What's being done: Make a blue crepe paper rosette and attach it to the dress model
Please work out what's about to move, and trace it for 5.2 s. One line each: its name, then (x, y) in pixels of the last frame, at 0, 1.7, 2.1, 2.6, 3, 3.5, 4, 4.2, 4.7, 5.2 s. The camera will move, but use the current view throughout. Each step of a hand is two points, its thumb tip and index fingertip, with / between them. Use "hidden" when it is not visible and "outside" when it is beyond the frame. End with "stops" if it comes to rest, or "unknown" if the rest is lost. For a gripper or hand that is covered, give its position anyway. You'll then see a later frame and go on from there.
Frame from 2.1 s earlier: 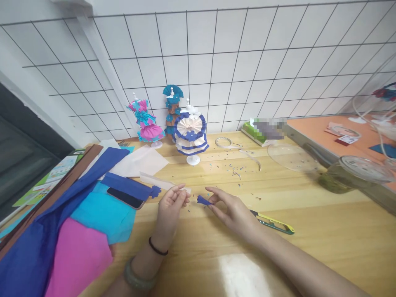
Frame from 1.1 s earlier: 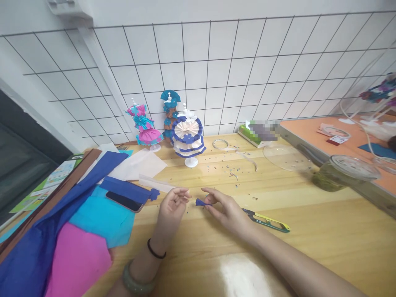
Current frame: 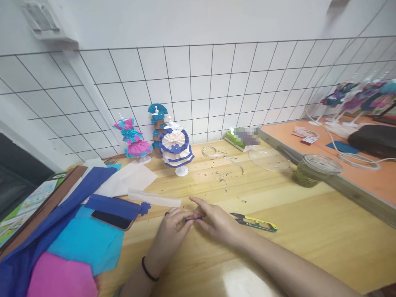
small pleated blue crepe paper piece: (194, 219) (199, 222) (191, 208) (181, 206) (181, 208) (181, 208) (180, 208) (175, 206) (185, 208) (186, 212)
thin roll of double-sided tape: (210, 151) (210, 145) (218, 167) (214, 187) (216, 198) (204, 233) (203, 229) (202, 233) (207, 209) (203, 210)
left hand: (192, 221)/(198, 217) (194, 224)/(198, 226) (188, 213)/(188, 213) (181, 213)/(183, 206) (179, 215)/(179, 212) (178, 213)/(179, 211) (175, 214)/(177, 213) (171, 212)/(171, 210) (181, 214)/(182, 213) (183, 217)/(183, 216)
right hand: (199, 221)/(190, 199) (212, 151)/(213, 154) (223, 165)/(221, 166) (214, 206)/(218, 204) (209, 212)/(217, 211) (208, 231)/(209, 236) (202, 226)/(195, 209) (199, 224)/(193, 220) (207, 233)/(208, 224) (196, 219)/(188, 220)

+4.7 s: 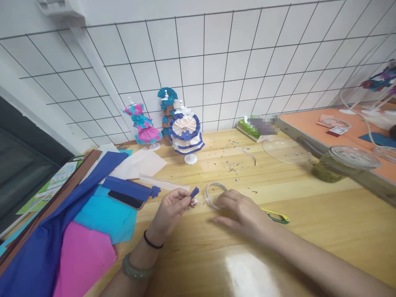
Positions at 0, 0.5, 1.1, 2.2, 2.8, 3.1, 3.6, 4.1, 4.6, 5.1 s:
small pleated blue crepe paper piece: (194, 194) (195, 197) (199, 200) (197, 194) (199, 199) (201, 198) (203, 199) stops
short white tape strip: (194, 202) (195, 205) (199, 205) (205, 221) (208, 217) (208, 219) (209, 219) (211, 219) (214, 220) (218, 219)
left hand: (190, 199)/(191, 198) (192, 202)/(192, 201) (195, 204)/(195, 204) (195, 199)/(195, 199) (196, 205)/(200, 204) (196, 205)/(201, 205) (200, 207)/(203, 207) (200, 207)/(202, 208) (201, 210)/(206, 207) (200, 208)/(206, 202)
right hand: (216, 218)/(216, 210) (205, 204)/(197, 205) (207, 197)/(209, 206) (204, 207)/(205, 209) (205, 207)/(203, 196) (207, 206)/(204, 188) (209, 206)/(203, 192) (209, 207)/(204, 192) (207, 207)/(207, 187) (206, 204)/(208, 185)

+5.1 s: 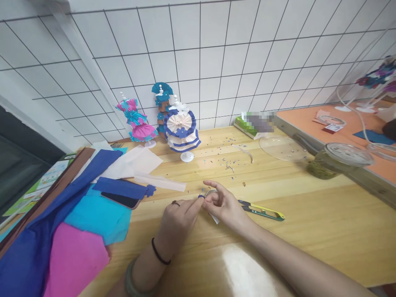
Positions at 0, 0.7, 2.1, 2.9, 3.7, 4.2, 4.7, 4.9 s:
short white tape strip: (214, 218) (198, 206) (206, 211) hidden (203, 211) (205, 215) stops
left hand: (196, 207)/(202, 201) (193, 205)/(198, 199) (197, 200)/(196, 199) (199, 200)/(198, 199) (195, 198)/(198, 198) (192, 195)/(196, 201) (195, 204)/(200, 199) (196, 203)/(199, 200)
right hand: (202, 203)/(204, 183) (200, 206)/(199, 204) (200, 199)/(199, 207) (200, 198)/(201, 207) (201, 203)/(198, 203) (199, 205)/(200, 207) (202, 201)/(201, 202) (201, 202)/(201, 203)

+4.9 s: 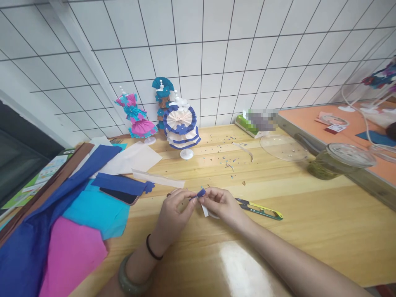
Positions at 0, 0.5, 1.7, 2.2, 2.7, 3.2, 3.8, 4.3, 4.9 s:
small pleated blue crepe paper piece: (200, 194) (198, 196) (199, 195) (196, 195) (199, 194) (199, 195) (197, 194) (197, 194) (192, 190)
short white tape strip: (205, 210) hidden (205, 210) (206, 209) (206, 208) (207, 208) (202, 206) (201, 208) (198, 199)

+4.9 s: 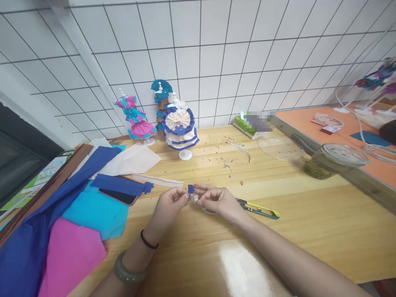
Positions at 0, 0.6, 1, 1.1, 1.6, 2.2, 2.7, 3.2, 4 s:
small pleated blue crepe paper piece: (191, 191) (192, 191) (194, 193) (195, 194) (194, 199) (195, 197) (195, 195) stops
left hand: (189, 195)/(189, 198) (192, 196)/(191, 199) (193, 197)/(192, 200) (193, 198)/(193, 201) (194, 200)/(194, 204) (193, 201)/(197, 205) (191, 204)/(196, 202) (190, 202)/(195, 204) (189, 201)/(193, 206)
right hand: (198, 203)/(200, 205) (194, 199)/(198, 195) (196, 199)/(192, 199) (196, 200)/(191, 200) (196, 202)/(195, 202) (197, 203)/(197, 204) (197, 202)/(194, 203) (194, 203)/(195, 203) (195, 204)/(196, 197)

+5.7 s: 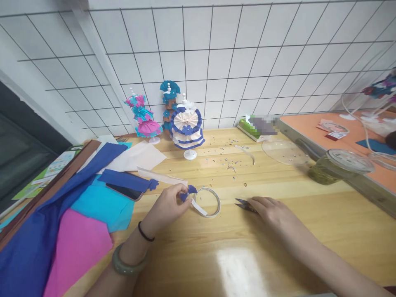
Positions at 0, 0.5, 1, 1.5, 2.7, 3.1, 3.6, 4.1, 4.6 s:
small pleated blue crepe paper piece: (189, 192) (188, 192) (189, 193) (192, 196) (191, 192) (187, 185) (190, 185) (187, 182) (183, 178)
yellow and black thread snips: (252, 206) (229, 203) (209, 195) (208, 194) (232, 184) (239, 182) (262, 186) stops
short white tape strip: (199, 208) (197, 205) (197, 210) (199, 214) (198, 215) (198, 208) (203, 212) (196, 202) (190, 202)
left hand: (190, 198)/(189, 197) (189, 195)/(189, 197) (189, 197)/(190, 196) (192, 201)/(193, 197) (191, 203)/(192, 197) (190, 198)/(187, 188) (195, 200)/(190, 187) (192, 197)/(188, 183) (187, 190)/(185, 179)
right hand: (254, 210)/(244, 205) (231, 207)/(222, 202) (208, 201)/(205, 205) (206, 197)/(214, 209) unknown

